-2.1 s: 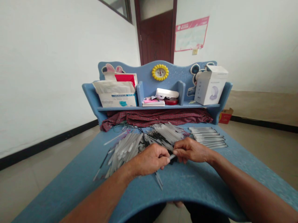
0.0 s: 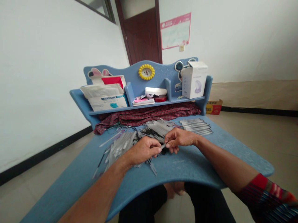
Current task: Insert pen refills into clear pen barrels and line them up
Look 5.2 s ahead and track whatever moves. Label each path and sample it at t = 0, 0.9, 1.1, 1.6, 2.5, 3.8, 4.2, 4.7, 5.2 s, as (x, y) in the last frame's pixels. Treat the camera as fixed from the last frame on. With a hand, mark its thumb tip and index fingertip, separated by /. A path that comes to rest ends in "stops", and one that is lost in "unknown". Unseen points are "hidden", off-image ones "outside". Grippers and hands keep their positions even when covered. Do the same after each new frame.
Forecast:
clear pen barrel: (164, 146) (162, 145) (162, 144) (162, 144) (162, 143) (161, 137) (165, 127) (165, 130) (164, 132)
left hand: (163, 151)/(162, 155) (160, 150)/(160, 155) (160, 149)/(160, 154) (160, 148)/(160, 153) (159, 148)/(160, 153) (158, 141)/(158, 144) (143, 130)/(145, 133) (131, 156)/(134, 159) (135, 159)/(137, 159)
right hand: (165, 149)/(167, 148) (162, 140)/(167, 149) (162, 143)/(164, 144) (162, 142)/(165, 145) (162, 139)/(166, 145) (162, 134)/(162, 137) (173, 119)/(174, 122) (172, 121)/(173, 125) (170, 124)/(172, 127)

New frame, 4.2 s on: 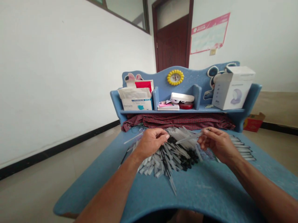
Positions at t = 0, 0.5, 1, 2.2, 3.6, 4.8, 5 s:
clear pen barrel: (192, 138) (190, 141) (190, 143) (185, 140) (183, 148) (198, 138) (220, 132)
left hand: (168, 136)/(169, 139) (153, 161)/(155, 164) (155, 164)/(157, 164) (166, 138)/(163, 139) (167, 142)/(165, 145) (166, 141)/(167, 142) (169, 144)/(168, 147)
right hand: (203, 131)/(203, 134) (201, 133)/(201, 137) (199, 135)/(199, 139) (197, 138)/(197, 137) (185, 152)/(186, 153) (202, 139)/(201, 142) (228, 133)/(224, 136)

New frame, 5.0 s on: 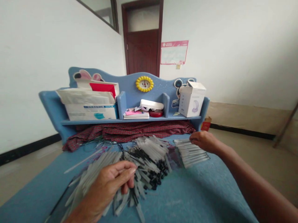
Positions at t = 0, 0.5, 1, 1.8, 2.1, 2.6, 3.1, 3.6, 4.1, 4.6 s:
clear pen barrel: hidden hidden hidden hidden hidden (169, 164) (175, 174) (170, 160) (172, 160) (173, 163)
thin black pen refill: hidden hidden hidden hidden hidden (139, 165) (118, 160) (128, 162) (136, 161) (160, 164)
left hand: (137, 168)/(136, 171) (137, 171)/(137, 174) (134, 171)/(136, 174) (129, 172)/(135, 170) (131, 174)/(136, 176) (134, 164)/(139, 164) (107, 154)/(108, 151) (113, 158)/(111, 156) (118, 160)/(117, 158) (148, 169)/(153, 160)

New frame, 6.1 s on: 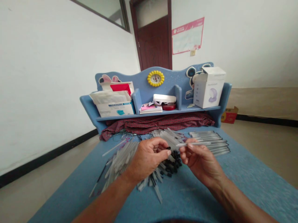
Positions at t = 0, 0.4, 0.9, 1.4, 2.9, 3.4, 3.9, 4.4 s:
clear pen barrel: (194, 144) (191, 146) (190, 147) (187, 151) (187, 151) (187, 151) (187, 152) (183, 153)
small black pen tip: (169, 148) (170, 150) (169, 150) (167, 155) hidden hidden hidden hidden
left hand: (171, 152)/(169, 151) (170, 153)/(170, 152) (170, 154)/(170, 154) (167, 159)/(168, 160) (172, 159)/(170, 158) (173, 160)/(170, 159) (171, 157)/(168, 168) (172, 163)/(168, 168)
right hand: (187, 145)/(188, 145) (184, 149)/(185, 149) (181, 150)/(182, 149) (178, 154)/(180, 155) (179, 149)/(183, 160) (179, 150)/(183, 160) (178, 151)/(182, 160) (177, 153)/(182, 162)

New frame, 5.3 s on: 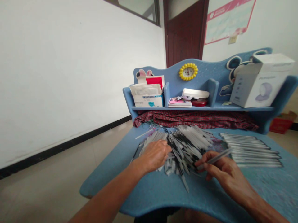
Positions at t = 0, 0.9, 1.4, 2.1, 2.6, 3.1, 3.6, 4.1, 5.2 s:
clear pen barrel: (215, 159) (198, 165) (198, 167) (200, 163) (197, 160) (247, 157) (248, 162) (253, 161) (253, 161)
left hand: (166, 155)/(167, 157) (180, 147)/(182, 146) (184, 156)/(188, 157) (188, 149)/(184, 150) (186, 147)/(184, 150) (173, 139)/(173, 144) (169, 138)/(168, 143) (173, 150)/(172, 154) (175, 145)/(172, 147)
right hand: (202, 163)/(201, 164) (199, 173)/(191, 162) (199, 178)/(194, 176) (201, 172)/(196, 170) (199, 165)/(194, 163) (263, 153)/(259, 158) (259, 156)/(259, 161) unknown

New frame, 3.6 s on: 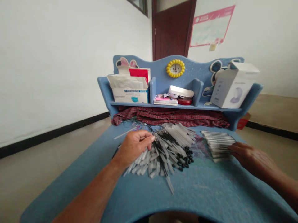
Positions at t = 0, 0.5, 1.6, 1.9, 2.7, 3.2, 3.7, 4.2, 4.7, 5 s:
clear pen barrel: hidden hidden hidden (173, 139) (176, 123) (182, 128) (185, 129) (184, 129) (189, 128) (186, 132)
thin black pen refill: hidden hidden hidden hidden hidden (158, 141) (154, 128) (157, 128) (159, 127) (161, 131)
left hand: (154, 139)/(152, 146) (158, 153)/(156, 157) (159, 147)/(156, 149) unknown

